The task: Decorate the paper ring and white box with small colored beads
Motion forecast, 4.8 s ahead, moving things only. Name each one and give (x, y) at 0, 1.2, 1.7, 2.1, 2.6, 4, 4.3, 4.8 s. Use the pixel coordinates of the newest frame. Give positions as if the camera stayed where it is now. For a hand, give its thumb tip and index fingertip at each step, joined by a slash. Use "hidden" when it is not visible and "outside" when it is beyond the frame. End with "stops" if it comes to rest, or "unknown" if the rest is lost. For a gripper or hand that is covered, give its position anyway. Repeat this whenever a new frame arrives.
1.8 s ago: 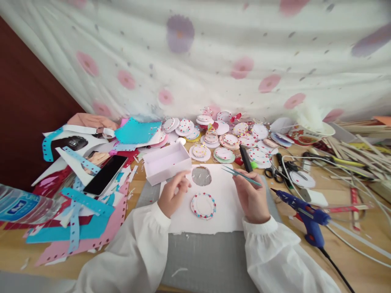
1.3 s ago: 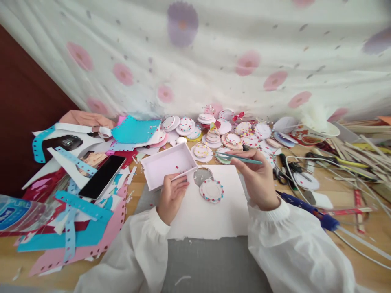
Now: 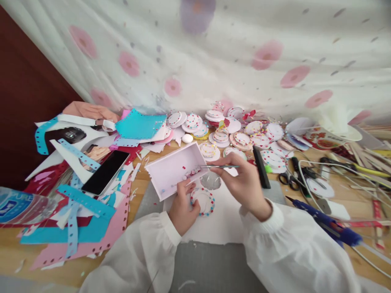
teal tweezers: (220, 167) (201, 164) (217, 162) (220, 161) (239, 183) (232, 198) (232, 198) (237, 196)
left hand: (196, 202)/(191, 183) (195, 202)/(191, 181) (195, 201)/(190, 177) (195, 200)/(188, 174) (204, 205)/(209, 193) (205, 199)/(208, 203) (205, 199)/(208, 203) (209, 207)/(210, 205)
right hand: (213, 167)/(215, 167) (199, 164)/(197, 166) (211, 160)/(216, 162) (214, 159)/(221, 160) (234, 182)/(240, 183) (229, 197)/(234, 197) (229, 197)/(234, 198) (233, 194)/(239, 196)

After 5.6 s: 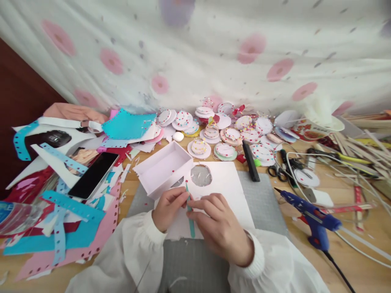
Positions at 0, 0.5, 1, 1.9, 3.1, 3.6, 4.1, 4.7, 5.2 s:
teal tweezers: (190, 210) (184, 215) (185, 216) (187, 221) (187, 222) (187, 220) (190, 223) (224, 231) (241, 192)
blue hot glue gun: (311, 214) (311, 214) (341, 207) (236, 192) (236, 191) (326, 216) (317, 212) stops
small red bead: (186, 181) (186, 184) (187, 186) (196, 196) (196, 197) (194, 193) (193, 189) (216, 190) (214, 189)
left hand: (189, 193)/(191, 205) (186, 196)/(186, 209) (187, 198)/(186, 211) (191, 209)/(182, 216) (191, 209)/(181, 217) (192, 205)/(185, 217) (193, 205)/(191, 220) (221, 203)/(212, 220) (201, 192)/(204, 196)

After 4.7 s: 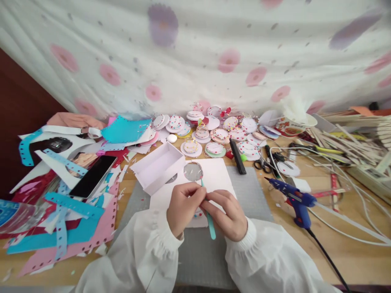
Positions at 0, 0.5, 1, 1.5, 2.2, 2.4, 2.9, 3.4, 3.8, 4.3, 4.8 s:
teal tweezers: (208, 211) (225, 181) (221, 182) (220, 183) (219, 183) (219, 183) (219, 183) (221, 181) (226, 175) (214, 162) (183, 165)
small red bead: (202, 179) (203, 181) (203, 190) (201, 191) (201, 191) (201, 191) (200, 192) (201, 192) (201, 192) hidden hidden
left hand: (206, 188)/(198, 203) (190, 183)/(194, 187) (192, 190)/(192, 194) (193, 189)/(193, 193) (193, 189)/(193, 193) (193, 189)/(193, 193) (193, 189)/(193, 193) (194, 190)/(193, 194) (180, 173)/(188, 182) (168, 175)/(174, 179) (171, 179)/(176, 182)
right hand: (207, 207)/(199, 202) (219, 180)/(222, 181) (216, 181)/(219, 184) (213, 182)/(218, 185) (212, 182)/(217, 185) (212, 182)/(217, 185) (212, 183)/(216, 186) (215, 180)/(219, 183) (223, 173)/(225, 176) (206, 164)/(213, 161) (180, 164)/(182, 166)

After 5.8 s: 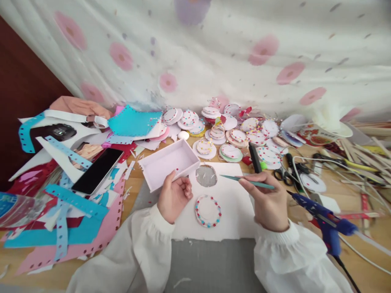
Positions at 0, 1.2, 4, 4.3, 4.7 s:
teal tweezers: (248, 181) (236, 198) (192, 209) (194, 211) (193, 213)
blue hot glue gun: (324, 218) (324, 218) (323, 214) (310, 209) (311, 187)
small pale bead: hidden (209, 196) (200, 183) (201, 186) (202, 188)
left hand: (180, 172)/(189, 182) (211, 199)/(212, 201) (201, 188)/(195, 203) (202, 191)/(196, 205) (203, 193)/(195, 206)
right hand: (240, 179)/(247, 179) (229, 197)/(235, 199) (327, 228)/(334, 235) (324, 225)/(323, 221) (287, 196)/(306, 207)

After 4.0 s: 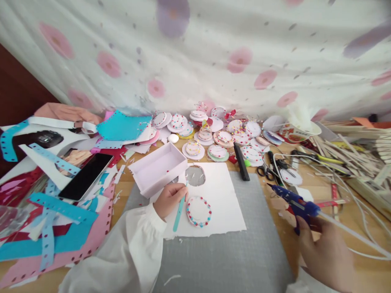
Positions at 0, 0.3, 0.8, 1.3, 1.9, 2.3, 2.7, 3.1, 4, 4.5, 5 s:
blue hot glue gun: (297, 204) (286, 201) (281, 179) (230, 182) (226, 184) (226, 184) (226, 184) (226, 185) (246, 179) (305, 210) (305, 209)
small pale bead: (187, 183) (188, 185) (189, 187) (193, 191) (193, 190) (193, 190) (193, 190) (193, 190) (192, 192) (191, 190) (194, 192)
left hand: (188, 188)/(183, 202) (190, 190)/(184, 204) (190, 192)/(184, 205) (192, 195)/(182, 208) (192, 197)/(183, 209) (192, 198)/(181, 208) (192, 198)/(182, 209) (192, 198)/(182, 209) (191, 196)/(181, 207) (191, 196)/(181, 207) (190, 188)/(189, 203)
right hand: (300, 217)/(306, 222) (299, 215)/(298, 211) (263, 189)/(279, 198) (227, 191)/(233, 185) (226, 193)/(231, 188) (226, 193)/(231, 189) (226, 193)/(231, 188) (226, 193)/(230, 189) (243, 191)/(248, 186) (294, 212)/(311, 222) unknown

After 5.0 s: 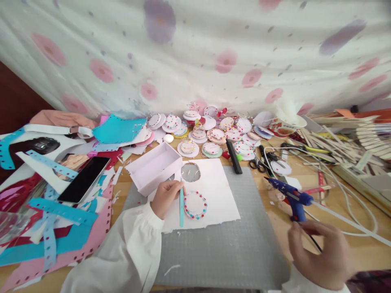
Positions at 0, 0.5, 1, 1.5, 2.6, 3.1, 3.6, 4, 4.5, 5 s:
teal tweezers: (181, 205) (205, 213) (219, 188) (219, 190) (217, 187) (215, 185) (214, 186) (214, 184) (215, 184) (217, 189)
small pale bead: (189, 186) (192, 187) (196, 188) (196, 191) (197, 190) (197, 192) (196, 193) hidden hidden hidden
left hand: (185, 182)/(185, 197) (203, 184)/(195, 201) (186, 189)/(186, 197) (188, 195)/(190, 199) stops

